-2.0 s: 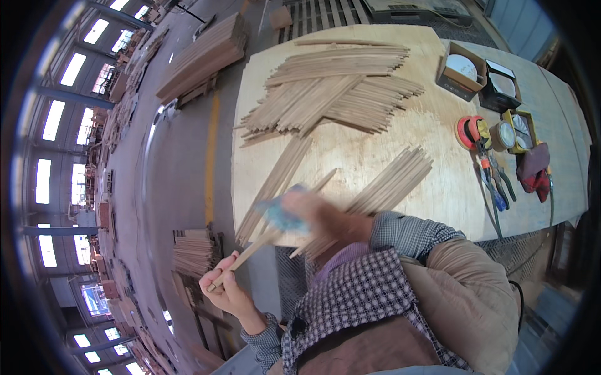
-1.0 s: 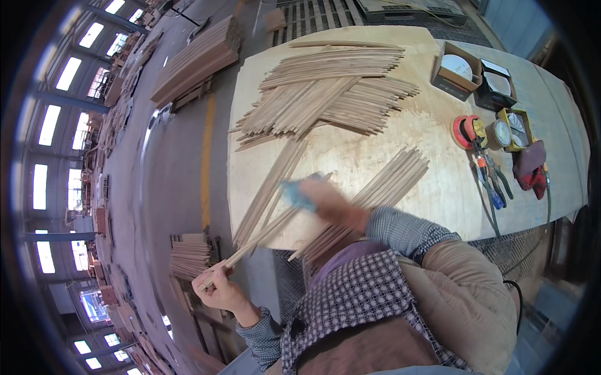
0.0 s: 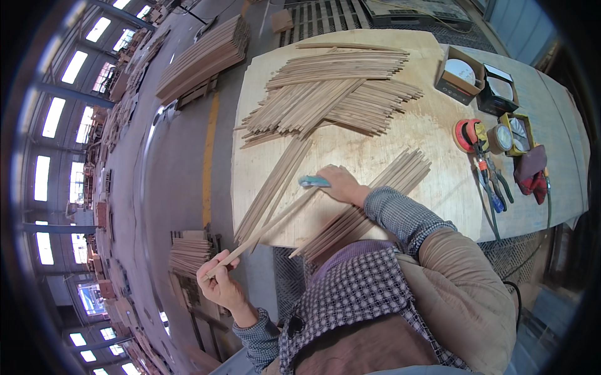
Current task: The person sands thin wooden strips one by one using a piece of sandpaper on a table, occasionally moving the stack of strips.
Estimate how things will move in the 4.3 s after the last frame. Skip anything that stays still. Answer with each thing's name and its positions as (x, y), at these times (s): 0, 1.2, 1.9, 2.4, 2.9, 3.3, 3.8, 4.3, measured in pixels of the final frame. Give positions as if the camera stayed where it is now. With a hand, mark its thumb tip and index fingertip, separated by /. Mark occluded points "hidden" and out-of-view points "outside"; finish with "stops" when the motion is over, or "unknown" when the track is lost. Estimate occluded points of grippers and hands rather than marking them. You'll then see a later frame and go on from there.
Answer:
blue sandpaper pad: (315, 182) (317, 176) (256, 235) (303, 155) (315, 176) (327, 169) (328, 171) (299, 213)
thin wooden strip: (271, 225) (273, 224) (272, 223) (308, 162) (304, 214) stops
left hand: (216, 266)/(209, 261) (209, 259)/(215, 270) (212, 258)/(220, 273) (274, 244)/(256, 235) (266, 266)/(262, 261) (268, 267)/(265, 264) (266, 270)/(261, 266) (263, 266)/(257, 265)
right hand: (318, 187)/(318, 180) (319, 188)/(322, 170) (267, 233)/(262, 225) (305, 149)/(296, 149) (318, 184)/(317, 173) (333, 178)/(326, 168) (330, 180)/(324, 169) (307, 221)/(297, 211)

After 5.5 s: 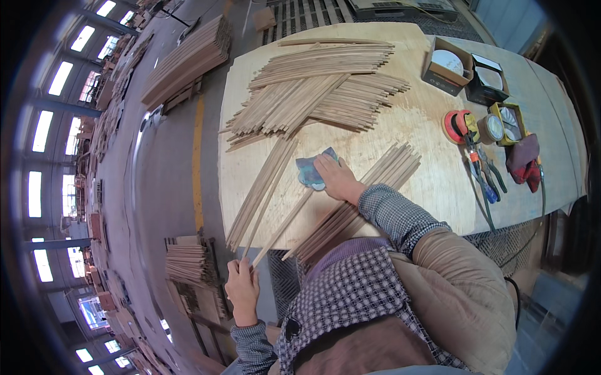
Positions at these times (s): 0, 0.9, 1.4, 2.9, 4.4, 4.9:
blue sandpaper pad: (316, 169) (309, 176) (304, 187) (309, 173) (340, 186) (316, 173)
thin wooden strip: (291, 217) (294, 215) (294, 217) (296, 213) (342, 197) (342, 197)
thin wooden strip: (268, 199) (268, 199) (268, 199) (268, 199) (271, 196) (294, 217)
left hand: (252, 267)/(248, 263) (255, 269)/(250, 268) (258, 270)/(253, 264) (263, 268)/(262, 266) (251, 249)/(243, 248) (260, 269)/(256, 267)
right hand: (324, 180)/(318, 161) (317, 188)/(310, 174) (307, 202)/(297, 187) (318, 184)/(311, 172) (354, 193)/(347, 183) (327, 189)/(320, 164)

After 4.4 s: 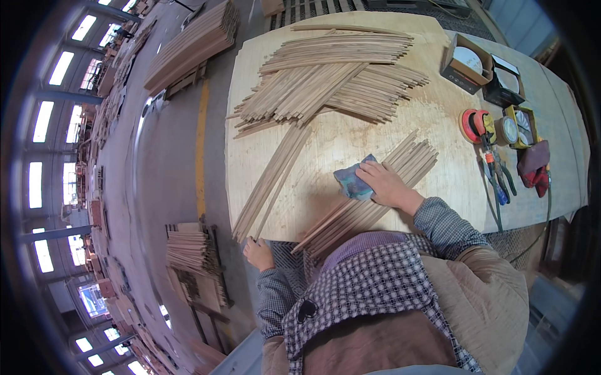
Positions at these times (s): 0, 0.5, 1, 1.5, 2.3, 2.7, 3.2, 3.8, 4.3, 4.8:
blue sandpaper pad: (356, 179) (333, 165) (299, 215) (295, 214) (335, 154) (335, 151) (322, 167) (304, 191) (323, 161) (275, 207)
thin wooden strip: (281, 185) (307, 208) (318, 200) (313, 201) (308, 203) (310, 202) (306, 202) (305, 204) (306, 203) (282, 204)
left hand: (258, 239)/(249, 238) (268, 261)/(264, 259) (266, 265)/(260, 269) (262, 264)/(256, 260) (260, 260)/(255, 258) (266, 265)/(261, 261) (262, 260)/(257, 258) (263, 265)/(260, 261) (265, 263)/(263, 261) (208, 270)/(192, 261)
right hand: (370, 187)/(364, 176) (343, 182)/(338, 155) (310, 218)/(303, 219) (305, 219)/(300, 212) (338, 166)/(333, 149) (346, 158)/(339, 144) (326, 176)/(323, 166) (318, 194)/(307, 182) (333, 172)/(322, 158) (281, 203)/(283, 196)

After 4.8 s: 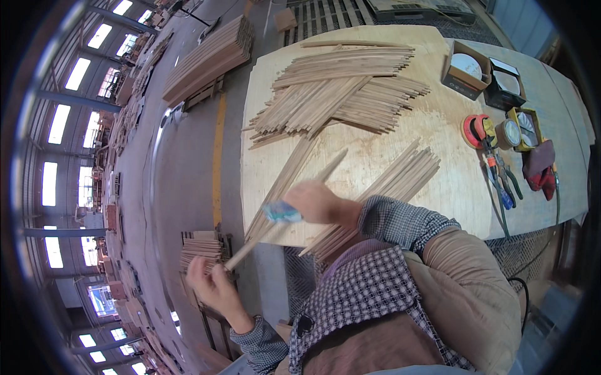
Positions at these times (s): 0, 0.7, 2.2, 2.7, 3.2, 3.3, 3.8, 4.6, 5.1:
blue sandpaper pad: (283, 212) (312, 196) (297, 227) (320, 189) (293, 216) (314, 192) (335, 167) (328, 172) (306, 196)
thin wooden strip: (288, 208) (306, 215) (302, 231) (295, 226) stops
left hand: (217, 266)/(204, 258) (270, 266)/(249, 251) (269, 277)/(271, 268) (247, 262)/(253, 256) (256, 258)/(251, 252) (255, 259)/(252, 254) (251, 259)/(254, 259) (243, 262)/(250, 259) (244, 260)/(254, 265)
right hand: (288, 208)/(290, 202) (320, 185)/(311, 188) (307, 224)/(302, 218) (325, 192)/(321, 187) (309, 209)/(304, 202) (321, 194)/(319, 185) (343, 176)/(335, 164) (331, 186)/(325, 171) (313, 202)/(306, 194)

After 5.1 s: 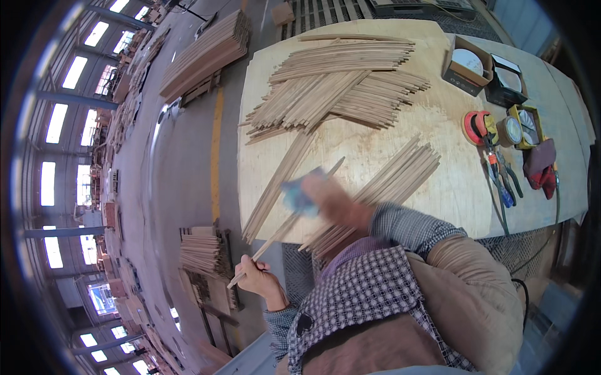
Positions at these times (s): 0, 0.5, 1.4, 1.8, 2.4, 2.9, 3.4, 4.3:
blue sandpaper pad: (304, 192) (307, 183) (402, 158) (356, 175) (368, 183) (365, 167) (334, 175) (288, 213)
thin wooden strip: (289, 221) (293, 215) (358, 204) hidden hidden hidden hidden hidden
thin wooden strip: hidden hidden hidden (280, 190) (285, 186) (279, 194) (277, 235) (267, 247)
left hand: (241, 257)/(252, 262) (248, 252)/(258, 262) (306, 243)/(317, 256) (318, 232)/(314, 232) (266, 233)/(256, 228) (259, 247)/(259, 250) (264, 267)/(263, 266) (244, 255)/(263, 266)
right hand: (311, 198)/(304, 190) (318, 192)/(310, 174) (417, 164)/(407, 151) (378, 179)/(362, 165) (388, 186)/(370, 172) (380, 179)/(369, 157) (334, 188)/(321, 175) (296, 214)/(282, 201)

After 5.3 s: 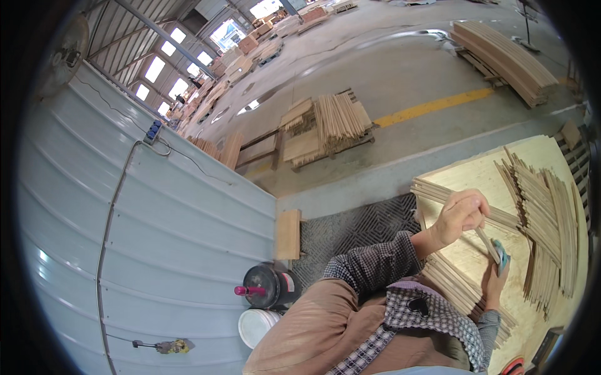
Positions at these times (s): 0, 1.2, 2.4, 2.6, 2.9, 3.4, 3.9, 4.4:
blue sandpaper pad: (501, 256) (507, 255) (500, 253) (466, 229) (495, 245) (499, 251) (538, 240) (486, 269)
thin wooden strip: (485, 238) (481, 245) (485, 239) (488, 240) (487, 239) (491, 247) (535, 244) (470, 252)
left hand: (477, 201)/(487, 216) (469, 236)/(474, 233) (454, 218)/(457, 211) (445, 207)/(446, 201) (447, 203)/(445, 201) (444, 216)/(443, 209) (441, 244)/(449, 221) (425, 227)/(432, 232)
right hand: (496, 263)/(503, 251) (497, 265)/(509, 251) (499, 256)/(499, 250) (465, 244)/(478, 235) (489, 251)/(496, 250) (491, 257)/(499, 252) (532, 241)/(531, 231) (495, 265)/(491, 256)

